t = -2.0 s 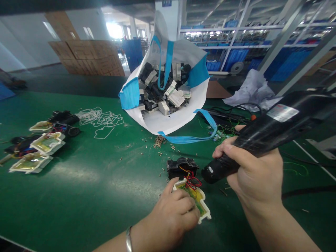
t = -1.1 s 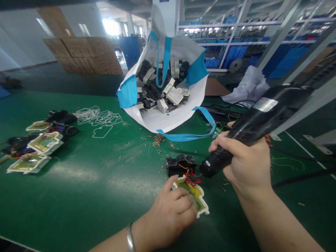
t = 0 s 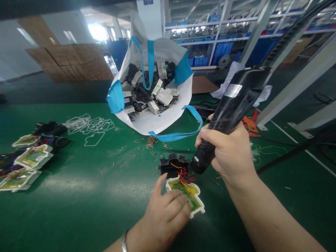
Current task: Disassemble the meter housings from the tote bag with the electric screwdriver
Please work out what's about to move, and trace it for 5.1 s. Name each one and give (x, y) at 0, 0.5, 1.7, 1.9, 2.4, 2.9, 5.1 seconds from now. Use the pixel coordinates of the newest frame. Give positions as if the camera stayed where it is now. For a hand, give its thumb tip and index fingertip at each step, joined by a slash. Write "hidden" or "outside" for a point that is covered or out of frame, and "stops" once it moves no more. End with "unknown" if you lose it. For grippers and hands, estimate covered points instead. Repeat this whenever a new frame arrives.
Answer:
black electric screwdriver: (228, 118) (238, 118) (241, 120) (240, 122) (240, 123) (237, 127) (217, 157)
black and white meter housing with red wires: (181, 183) (184, 183) (186, 185) (186, 186) (186, 186) (188, 188) (194, 192)
left hand: (185, 211)/(192, 208) (187, 213)/(193, 209) (186, 215)/(192, 213) (186, 213)/(193, 211) (186, 216)/(193, 214) (187, 218)/(194, 216) (185, 202)/(190, 201)
right hand: (203, 132)/(213, 121) (204, 132)/(214, 121) (203, 133)/(214, 122) (201, 133)/(211, 121) (202, 134)/(213, 124) (202, 134)/(211, 123) (187, 141)/(192, 142)

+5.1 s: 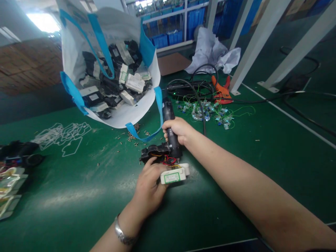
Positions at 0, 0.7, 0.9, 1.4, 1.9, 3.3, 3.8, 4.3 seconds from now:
black electric screwdriver: (171, 126) (185, 84) (198, 69) (211, 128) (218, 128) stops
black and white meter housing with red wires: (168, 166) (168, 169) (166, 169) (163, 159) (53, 166) (37, 174) stops
left hand: (167, 177)/(171, 175) (163, 181)/(174, 181) (162, 185)/(172, 183) (164, 172)/(163, 162) (54, 173)/(49, 174) (149, 145)/(146, 130) (195, 158)/(183, 129) (148, 139)/(135, 127)
right hand: (162, 122)/(167, 122) (171, 84)/(176, 84) (182, 74)/(188, 74) (210, 134)/(210, 126) (200, 145)/(199, 128) (189, 138)/(182, 140) stops

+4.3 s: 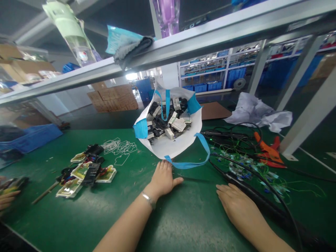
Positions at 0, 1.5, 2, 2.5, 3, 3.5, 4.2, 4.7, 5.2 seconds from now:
black and white meter housing with blue battery: hidden hidden hidden hidden (209, 205) (211, 202) (223, 194) (221, 210) (219, 211)
left hand: (180, 178)/(170, 162) (171, 132)/(167, 127) (176, 122)/(167, 113) (179, 126)/(173, 114) (195, 220)/(207, 195) (198, 207)/(196, 209) (192, 223)/(185, 231) (177, 187)/(177, 194) (234, 159)/(213, 131)

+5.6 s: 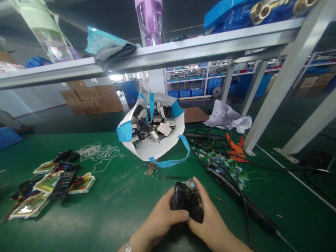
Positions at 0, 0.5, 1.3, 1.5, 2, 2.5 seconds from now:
black electric screwdriver: (244, 201) (244, 201) (244, 201) (244, 201) (235, 187) (239, 164)
black and white meter housing with blue battery: (187, 202) (181, 218) (176, 219) (174, 214) (176, 213) (176, 206)
small seal with green wire: (192, 185) (193, 221) (240, 151) (236, 146) hidden hidden
left hand: (190, 217)/(189, 190) (180, 239)/(183, 197) (170, 240)/(182, 206) (169, 227)/(179, 209) (170, 214)/(174, 198) (171, 217)/(174, 196)
right hand: (187, 215)/(194, 179) (191, 206)/(190, 209) (234, 150)/(235, 149) (230, 149)/(232, 138) (229, 186)/(224, 176) (223, 159)/(235, 138)

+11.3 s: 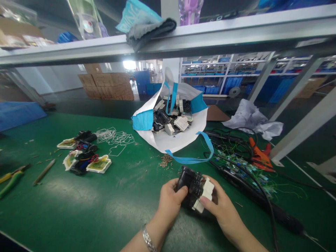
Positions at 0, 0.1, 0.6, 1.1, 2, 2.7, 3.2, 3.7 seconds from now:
black and white meter housing with blue battery: (195, 190) (196, 189) (195, 190) (195, 199) (193, 206) stops
left hand: (188, 187)/(188, 184) (187, 185)/(188, 183) (183, 181)/(184, 184) (180, 181)/(183, 188) (183, 187)/(185, 193) (185, 188)/(185, 194) (186, 187)/(186, 191) (185, 185)/(186, 190)
right hand: (202, 194)/(204, 176) (202, 192)/(205, 176) (212, 194)/(204, 178) (219, 216)/(201, 185) (199, 186)/(191, 179) (201, 184)/(194, 179) (201, 183)/(195, 181) (197, 185)/(193, 182)

